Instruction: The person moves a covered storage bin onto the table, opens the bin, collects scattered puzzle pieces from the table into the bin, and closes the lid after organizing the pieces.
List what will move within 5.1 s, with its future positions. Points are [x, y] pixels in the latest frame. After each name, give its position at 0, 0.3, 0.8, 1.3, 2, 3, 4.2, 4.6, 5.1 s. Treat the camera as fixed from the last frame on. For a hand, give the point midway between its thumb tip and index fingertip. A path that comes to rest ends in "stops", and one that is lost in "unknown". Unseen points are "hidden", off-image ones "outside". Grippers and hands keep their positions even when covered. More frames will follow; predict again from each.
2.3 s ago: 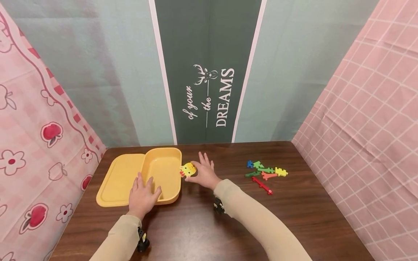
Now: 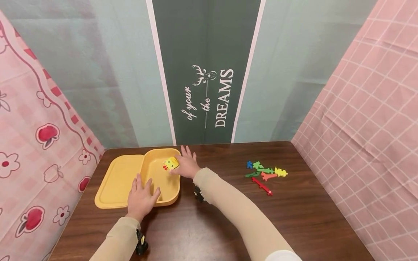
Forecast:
yellow chick-shaped puzzle piece: [170, 164] [168, 162] [167, 160] [164, 160] hidden [157, 164] stops

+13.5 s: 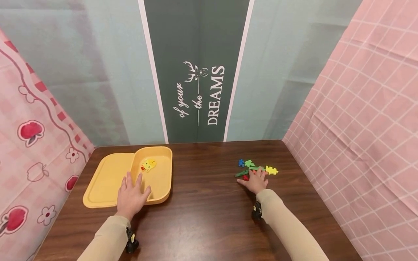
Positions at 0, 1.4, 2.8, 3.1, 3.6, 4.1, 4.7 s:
dark green stick puzzle piece: [243, 173] [241, 175] [233, 171] [231, 170] [228, 171] [225, 171] hidden
right hand: [249, 176] [245, 176] [237, 173] [235, 172] unknown

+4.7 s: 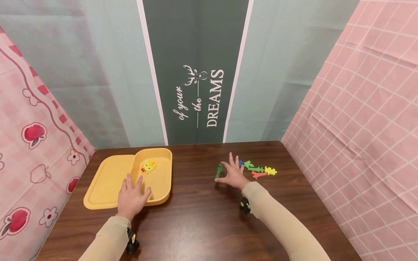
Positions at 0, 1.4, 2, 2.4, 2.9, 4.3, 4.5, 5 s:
dark green stick puzzle piece: hidden [206, 169] [198, 168] [194, 169] [190, 169] [175, 170] [174, 169] [170, 170]

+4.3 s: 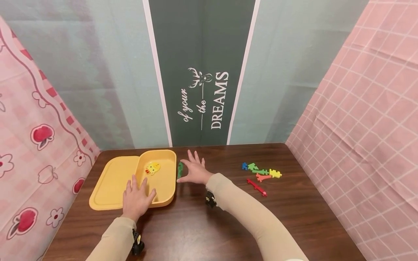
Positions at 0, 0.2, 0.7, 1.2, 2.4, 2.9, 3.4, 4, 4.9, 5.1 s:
dark green stick puzzle piece: [180, 170] [178, 170] [174, 170] [171, 170] [166, 169] [164, 169] hidden hidden [162, 168] [161, 176]
right hand: [181, 172] [180, 172] [175, 172] [172, 172] [167, 170] [165, 170] unknown

